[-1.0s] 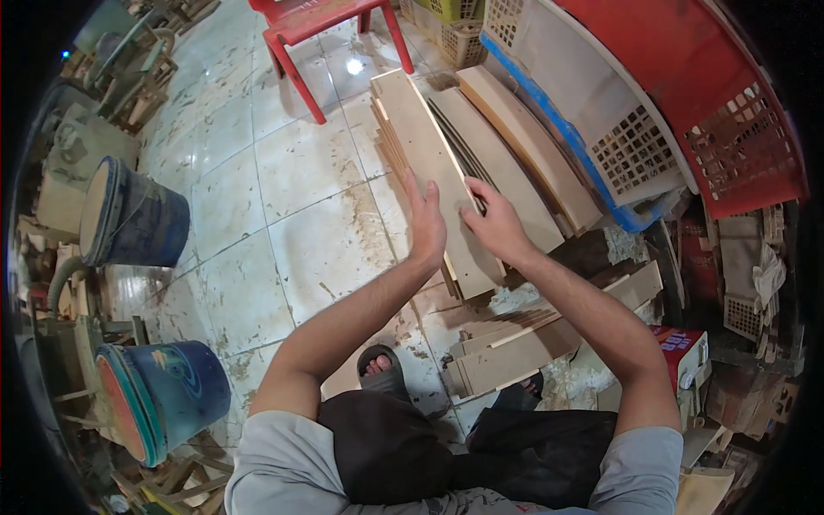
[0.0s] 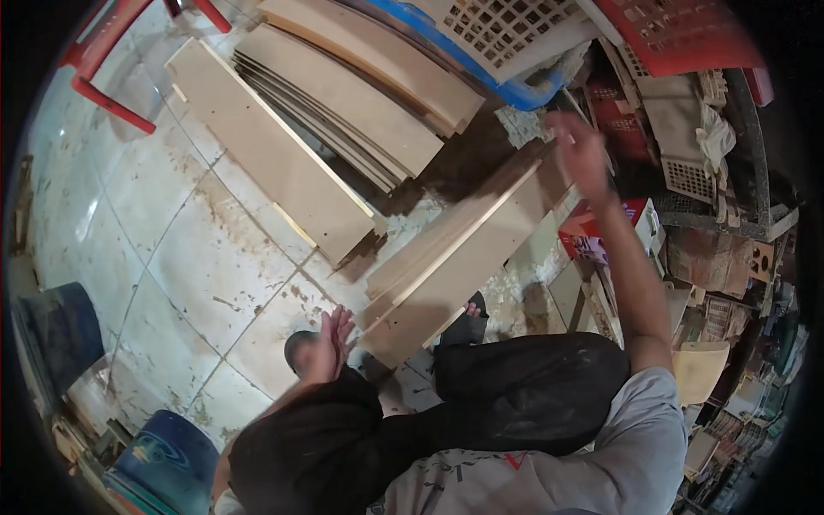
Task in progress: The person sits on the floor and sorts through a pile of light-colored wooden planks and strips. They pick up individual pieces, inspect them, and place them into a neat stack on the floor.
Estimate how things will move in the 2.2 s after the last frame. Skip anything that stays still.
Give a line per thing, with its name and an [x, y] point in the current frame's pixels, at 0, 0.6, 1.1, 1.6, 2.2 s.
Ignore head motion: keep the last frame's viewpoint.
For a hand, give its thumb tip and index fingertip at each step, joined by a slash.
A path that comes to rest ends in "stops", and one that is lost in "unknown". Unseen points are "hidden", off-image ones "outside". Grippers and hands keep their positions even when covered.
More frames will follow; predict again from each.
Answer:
stack of light wooden planks: [463, 257] [486, 255] [493, 249] [492, 247] [513, 246]
left hand: [322, 317]/[342, 309] [344, 271]/[393, 296] [338, 257]/[402, 262] [345, 272]/[388, 285] [371, 374]/[367, 370]
right hand: [547, 133]/[540, 127] [584, 139]/[573, 147] [567, 122]/[557, 131] [562, 132]/[555, 142] [550, 176]/[549, 186]

